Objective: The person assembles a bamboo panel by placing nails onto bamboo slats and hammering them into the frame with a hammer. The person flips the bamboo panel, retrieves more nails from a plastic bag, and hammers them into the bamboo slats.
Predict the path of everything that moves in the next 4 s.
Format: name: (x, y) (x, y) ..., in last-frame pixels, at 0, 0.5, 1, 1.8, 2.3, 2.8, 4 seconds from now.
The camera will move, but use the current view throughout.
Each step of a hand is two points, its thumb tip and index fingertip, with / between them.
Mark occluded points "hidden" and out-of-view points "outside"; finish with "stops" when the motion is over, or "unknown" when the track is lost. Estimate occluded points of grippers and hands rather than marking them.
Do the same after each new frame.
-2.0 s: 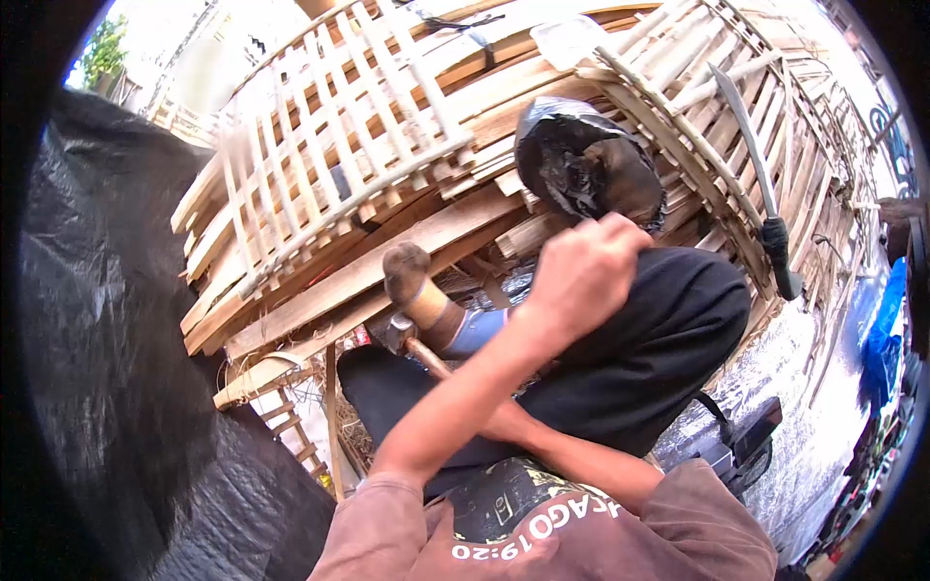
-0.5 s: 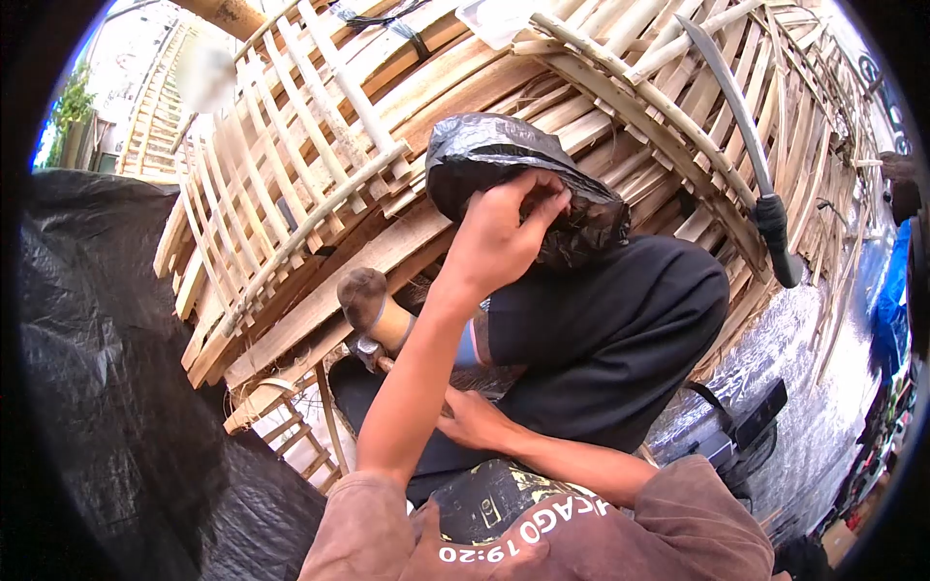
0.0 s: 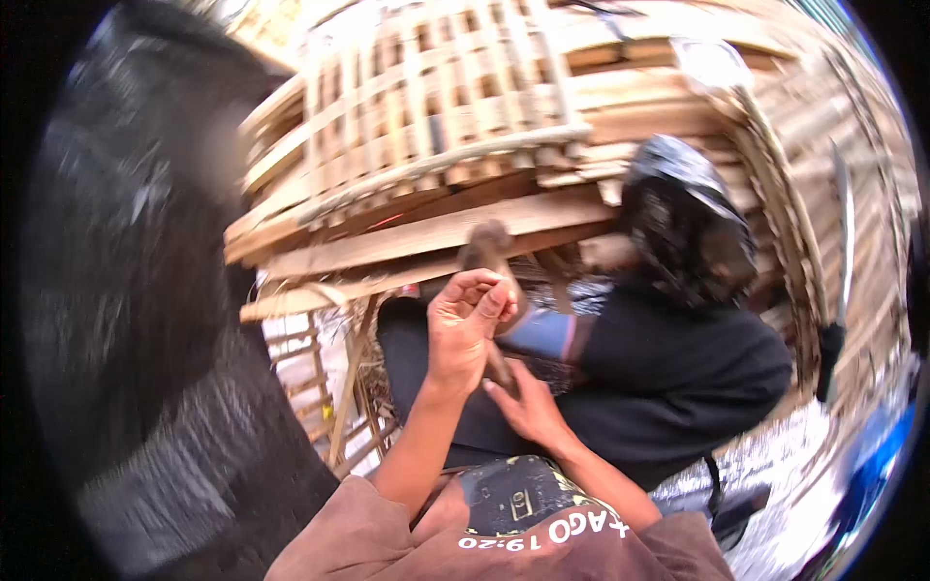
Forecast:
wooden-handled hammer: (494, 360) (475, 336) (476, 334) (471, 332) (471, 331) (471, 334) (481, 334)
small metal nail: (494, 285) (360, 233) (366, 175) (373, 168) (388, 160) (391, 163) (548, 125)
left hand: (496, 294)/(493, 277) (357, 244)/(357, 237) (367, 177)/(357, 178) (374, 170)/(368, 173) (389, 162)/(385, 160) (391, 166)/(384, 166) (542, 129)/(539, 120)

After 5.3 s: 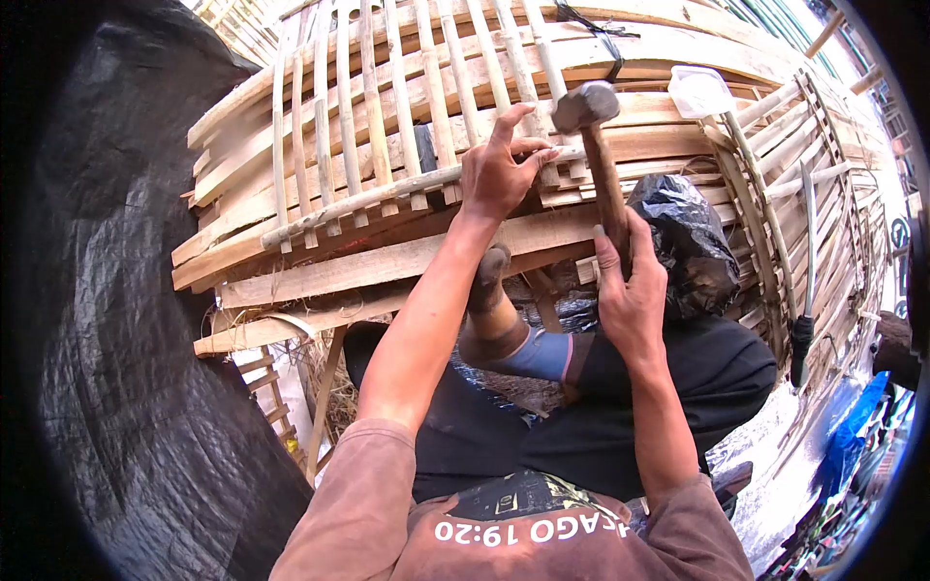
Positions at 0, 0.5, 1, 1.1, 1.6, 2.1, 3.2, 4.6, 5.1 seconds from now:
wooden-handled hammer: (600, 164) (608, 162) (586, 176) (601, 166) (610, 160) (580, 174) (586, 175) (589, 173) (591, 169)
left hand: (556, 153)/(529, 105) (554, 152)/(525, 109) (552, 152)/(523, 110) (551, 151)/(521, 111) (553, 152)/(521, 110) (552, 155)/(520, 111) (554, 155)/(543, 150) stops
right hand: (599, 234)/(617, 205) (602, 229)/(619, 202) (591, 235)/(605, 213) (600, 232)/(615, 209) (601, 232)/(618, 204) (587, 235)/(599, 215) (589, 234)/(601, 211) (590, 233)/(603, 216) (593, 224)/(607, 208)

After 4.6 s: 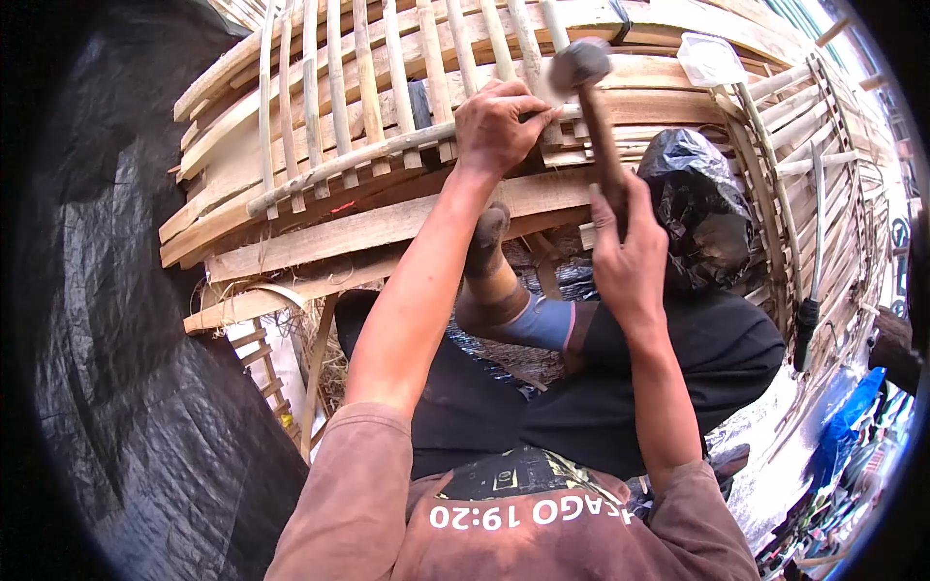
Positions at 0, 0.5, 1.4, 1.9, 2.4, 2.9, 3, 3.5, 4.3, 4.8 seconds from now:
wooden-handled hammer: (599, 129) (600, 125) (634, 115) (617, 117) (614, 139) (588, 137) (599, 125) (611, 111) (614, 125) (623, 99)
left hand: (557, 112)/(545, 103) (556, 111)/(545, 103) (556, 114)/(547, 108) (556, 113)/(546, 108) (545, 111)/(545, 70) (455, 71)/(450, 46) (444, 76)/(441, 46) stops
right hand: (599, 192)/(613, 175) (602, 183)/(617, 167) (625, 180)/(640, 163) (603, 188)/(620, 165) (610, 201)/(623, 184) (596, 195)/(609, 172) (603, 190)/(617, 165) (606, 181)/(621, 163) (603, 185)/(620, 171) (611, 171)/(625, 157)

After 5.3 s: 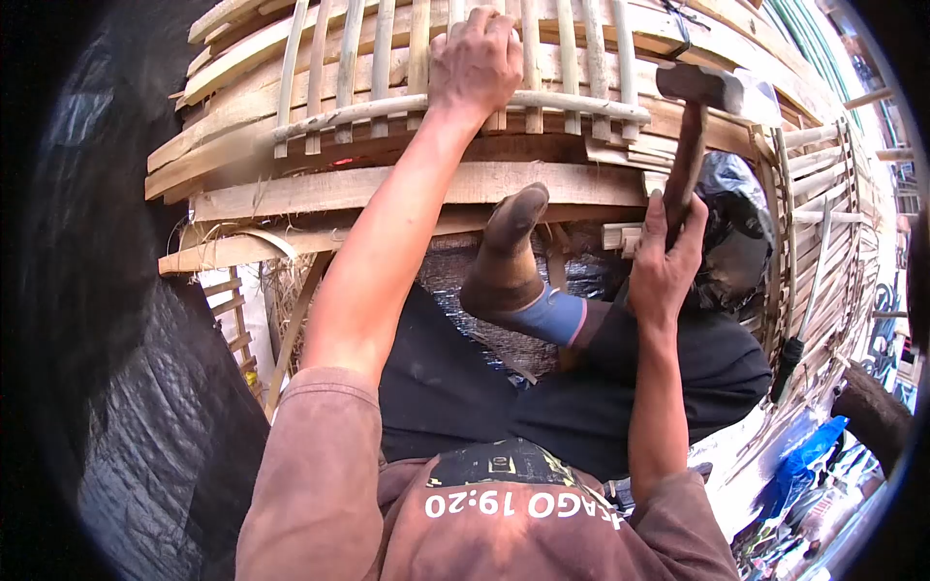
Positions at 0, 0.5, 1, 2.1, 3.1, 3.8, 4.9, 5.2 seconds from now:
wooden-handled hammer: (689, 148) (682, 186) (707, 200) (706, 200) (660, 172) (576, 153) (686, 123) (644, 124)
slatted bamboo panel: (455, 26) outside outside outside outside outside (453, 14) (450, 16)
left hand: (514, 40)/(510, 22) (512, 136)/(534, 84) (524, 61)/(572, 10) (503, 99)/(537, 75) (513, 87)/(507, 51) (490, 63)/(499, 37) stops
right hand: (656, 198)/(669, 192) (639, 245)/(657, 232) (663, 251)/(678, 233) (665, 249)/(675, 231) (627, 220)/(631, 222) (601, 233)/(622, 175) (664, 203)/(691, 169) (644, 190)/(661, 159)

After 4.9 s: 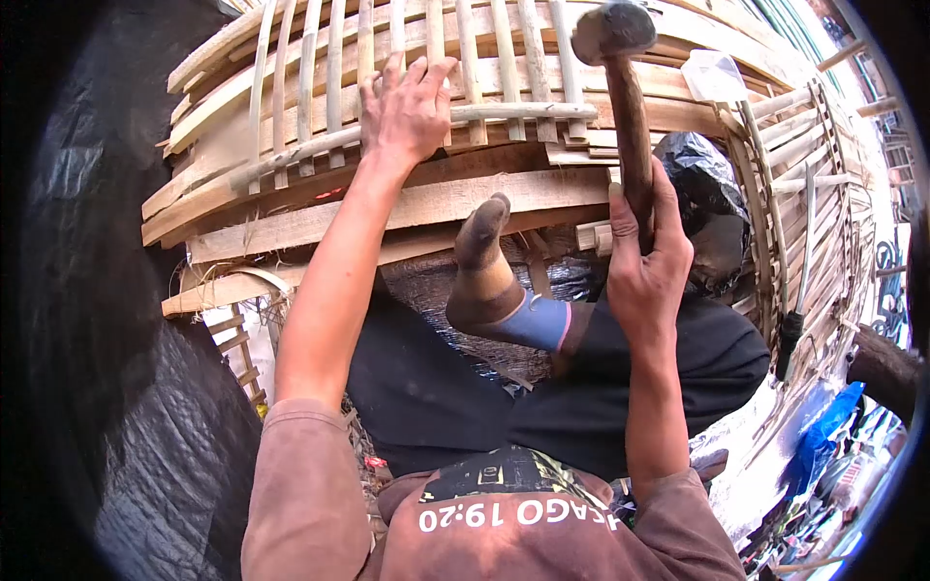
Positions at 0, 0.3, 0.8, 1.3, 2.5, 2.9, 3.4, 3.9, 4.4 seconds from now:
wooden-handled hammer: (629, 112) (590, 121) (632, 100) (646, 122) (629, 126) (665, 232) (650, 239) (659, 262) (742, 339)
slatted bamboo panel: (400, 44) (402, 44) (405, 51) (405, 53) (408, 36) (405, 28) (409, 9) (410, 23) (410, 23)
black plastic bag: (706, 211) (706, 211) (706, 211) (706, 211) (706, 211) (706, 211) (706, 211) (706, 211) (692, 223)
left hand: (439, 86)/(449, 56) (439, 89)/(450, 60) (438, 86)/(449, 57) (438, 87)/(448, 58) (463, 87)/(442, 49) (461, 155)/(476, 101) (481, 152)/(498, 94) (520, 212)/(530, 200) (667, 267)/(672, 260)
right hand: (617, 195)/(642, 157) (598, 186)/(613, 152) (613, 188)/(626, 159) (611, 198)/(626, 169) (620, 190)/(630, 188) (645, 280)/(640, 275) (633, 282)/(626, 274) (623, 307)/(630, 294) (689, 337)/(703, 334)

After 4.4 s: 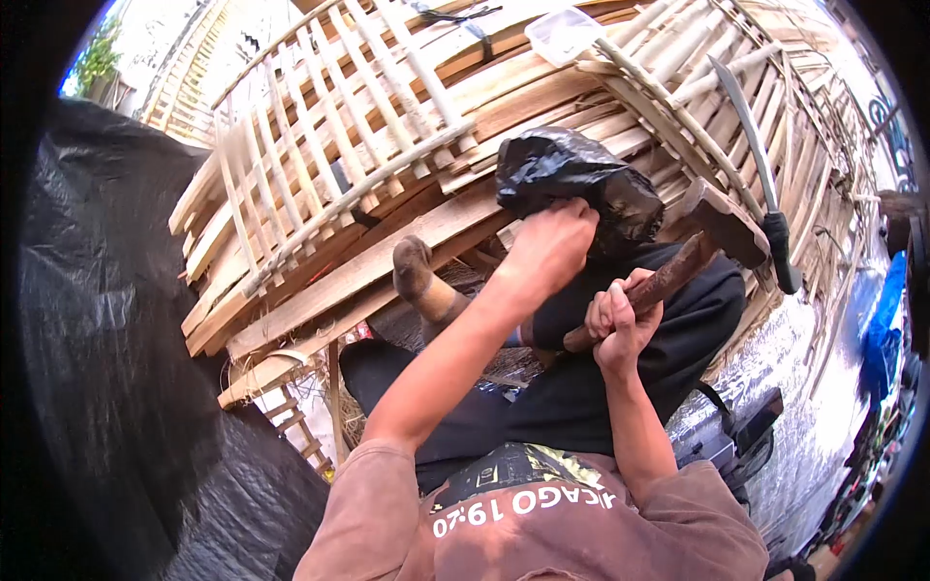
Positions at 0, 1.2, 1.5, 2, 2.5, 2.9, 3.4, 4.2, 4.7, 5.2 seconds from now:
wooden-handled hammer: (676, 270) (672, 255) (658, 251) (618, 257) (570, 263) (545, 255) (543, 254) (448, 160) (423, 163) (420, 152)
black plastic bag: (580, 183) (571, 193) (564, 197) (539, 201) stops
small metal nail: hidden hidden hidden (376, 234) (323, 257) (387, 127) (409, 142) (412, 149) stops
left hand: (578, 234)/(584, 225) (628, 218)/(622, 208) (617, 227)/(610, 221) (372, 243)/(368, 228) (322, 262)/(320, 247) (391, 135)/(387, 131) (406, 145)/(403, 142) (412, 150)/(397, 129) (409, 153)/(377, 123) (413, 153)/(376, 124)
right hand: (609, 291)/(628, 282) (627, 272)/(628, 263) (615, 273)/(617, 265) (571, 290)/(582, 276) (530, 307)/(546, 291) (517, 311)/(534, 297) (519, 306)/(535, 291) (458, 214)/(472, 198) (443, 211)/(451, 190) (437, 201)/(448, 183)

